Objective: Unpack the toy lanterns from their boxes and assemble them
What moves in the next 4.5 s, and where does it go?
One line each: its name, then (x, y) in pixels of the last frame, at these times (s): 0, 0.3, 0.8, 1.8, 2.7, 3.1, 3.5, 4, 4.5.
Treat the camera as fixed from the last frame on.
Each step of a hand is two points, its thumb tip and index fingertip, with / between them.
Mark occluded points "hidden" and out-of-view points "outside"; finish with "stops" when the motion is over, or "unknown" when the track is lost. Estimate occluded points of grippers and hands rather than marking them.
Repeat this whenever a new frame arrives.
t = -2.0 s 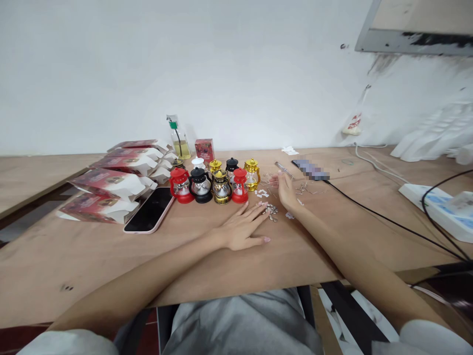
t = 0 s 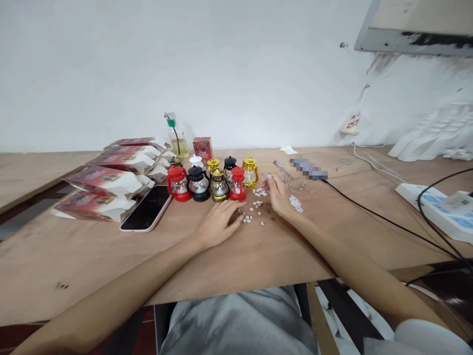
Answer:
small silver button batteries: (255, 213) (254, 213) (244, 216) (243, 217) (263, 208) (263, 207) (263, 207) (263, 207) (252, 213)
left hand: (244, 218)/(247, 205) (243, 212)/(244, 212) (232, 201)/(233, 204) (232, 212)/(225, 208) (226, 212)/(221, 211) (221, 211)/(220, 213) (223, 212)/(219, 211) (224, 213)/(222, 212) (234, 215)/(223, 211)
right hand: (269, 175)/(262, 184) (265, 178)/(261, 185) (241, 215)/(245, 210) (239, 216)/(244, 213) (225, 231)/(232, 223) (226, 229)/(234, 223) (226, 229)/(234, 223) (230, 244)/(229, 229) (248, 298)/(231, 299)

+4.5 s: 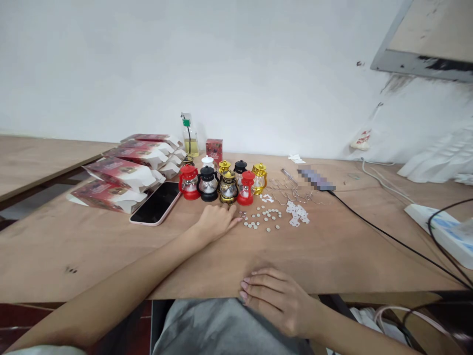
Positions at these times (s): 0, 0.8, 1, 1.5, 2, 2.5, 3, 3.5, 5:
small silver button batteries: (262, 217) (262, 217) (262, 217) (262, 217) (262, 217) (257, 219) (255, 218) (255, 219) (254, 224)
left hand: (240, 218)/(230, 213) (229, 225)/(228, 228) (231, 231)/(229, 232) (245, 266)/(241, 263) (240, 299)/(237, 291) (231, 301)/(235, 281) (215, 300)/(217, 281) (210, 295)/(216, 292) (249, 232)/(241, 231)
right hand: (252, 303)/(235, 302) (262, 229)/(262, 233) (264, 229)/(263, 233) (267, 229)/(266, 234) (271, 223)/(271, 228) (267, 218)/(266, 221) (261, 228)/(257, 222) (259, 224)/(260, 224) (250, 216)/(256, 215)

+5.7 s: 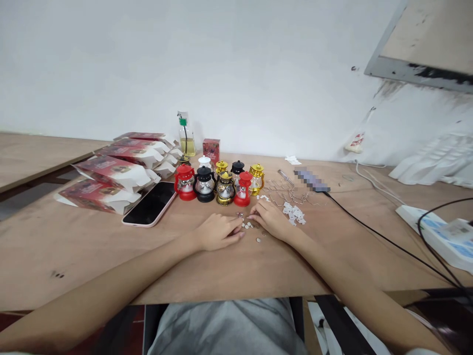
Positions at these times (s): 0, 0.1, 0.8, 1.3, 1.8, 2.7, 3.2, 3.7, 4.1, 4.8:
small silver button batteries: (248, 225) (248, 225) (257, 220) (258, 220) (262, 220) stops
left hand: (243, 234)/(234, 235) (243, 234)/(234, 235) (260, 216)/(252, 213) (258, 216)/(251, 215) (257, 215)/(248, 212) (256, 214)/(246, 214) (255, 215)/(246, 214) (254, 214)/(245, 214) (250, 204)/(245, 207) (251, 212)/(243, 215)
right hand: (249, 217)/(252, 218) (249, 216)/(252, 217) (263, 197)/(263, 204) (268, 194)/(267, 200) (277, 188)/(274, 195) (274, 194)/(276, 203) (275, 194)/(275, 202) (274, 212)/(275, 209) (275, 217)/(277, 213) (276, 214)/(278, 215)

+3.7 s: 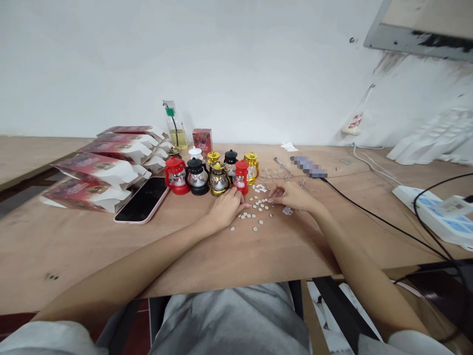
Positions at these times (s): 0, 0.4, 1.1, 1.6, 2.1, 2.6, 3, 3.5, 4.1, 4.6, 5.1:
left hand: (250, 204)/(241, 205) (245, 195)/(240, 198) (246, 203)/(238, 206) (244, 205)/(239, 207) (231, 212)/(239, 207) (208, 227)/(219, 218) (199, 298)/(215, 271) (211, 274)/(213, 275) (224, 261)/(228, 222) (227, 253)/(223, 213) (254, 232)/(240, 203)
right hand: (270, 201)/(271, 198) (272, 205)/(273, 201) (272, 202)/(274, 204) (280, 203)/(272, 200) (290, 218)/(274, 208) (299, 242)/(282, 229) (291, 285)/(280, 266) (284, 245)/(280, 246) (281, 233)/(272, 224) (273, 269)/(263, 232) (258, 231)/(265, 196)

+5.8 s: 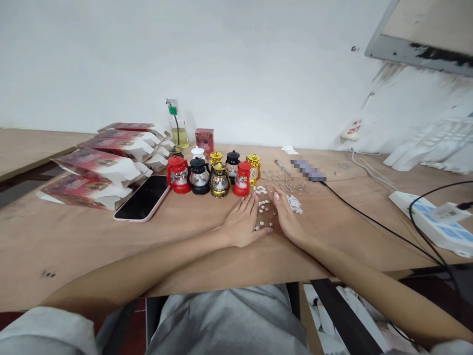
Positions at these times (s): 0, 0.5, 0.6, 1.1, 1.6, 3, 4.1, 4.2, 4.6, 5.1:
small silver button batteries: (263, 213) (270, 213) (271, 213) (273, 212) (266, 209) stops
red printed lantern box: (205, 141) (205, 141) (205, 141) (205, 141) (205, 141) (204, 144) (229, 191) (229, 192) (222, 189) (201, 184)
left hand: (272, 230)/(259, 199) (281, 221)/(269, 196) (282, 219)/(270, 195) (283, 216)/(273, 193) (262, 265)/(272, 224) (265, 270)/(276, 236) (222, 198)/(230, 185) (221, 198)/(227, 184) (210, 193)/(213, 180) (174, 170)/(191, 163)
right hand: (275, 196)/(273, 184) (286, 193)/(277, 184) (286, 192)/(276, 184) (289, 191)/(279, 185) (285, 193)/(277, 187) (190, 132)/(191, 124) (260, 197)/(253, 179) (259, 197)/(253, 180) (254, 199)/(249, 182) (243, 202)/(231, 195)

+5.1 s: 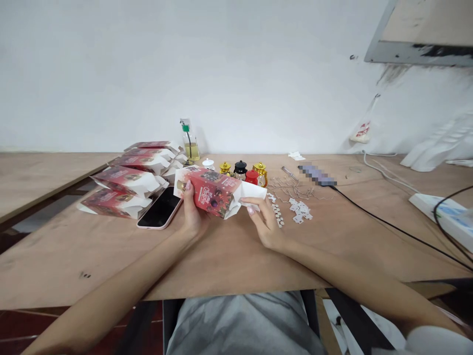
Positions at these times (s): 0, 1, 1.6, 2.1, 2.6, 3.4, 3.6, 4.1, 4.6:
red printed lantern box: (212, 192) (187, 179) (223, 204) (225, 205) (228, 210) (212, 228) (192, 253) (103, 189) (107, 187)
white toy lantern: hidden (239, 193) (256, 212) (254, 212) stops
left hand: (189, 181)/(203, 174) (158, 179)/(176, 164) (228, 216)/(219, 187) (230, 212)/(225, 191) (230, 214)/(225, 192) (223, 237)/(232, 233) (212, 266)/(214, 264) (125, 206)/(108, 182) unknown
right hand: (251, 208)/(241, 202) (259, 196)/(259, 195) (253, 199)/(252, 187) (252, 214)/(251, 201) (259, 220)/(255, 206) (253, 251)/(238, 241) (247, 289)/(227, 270) (251, 237)/(238, 230) (244, 221)/(239, 200)

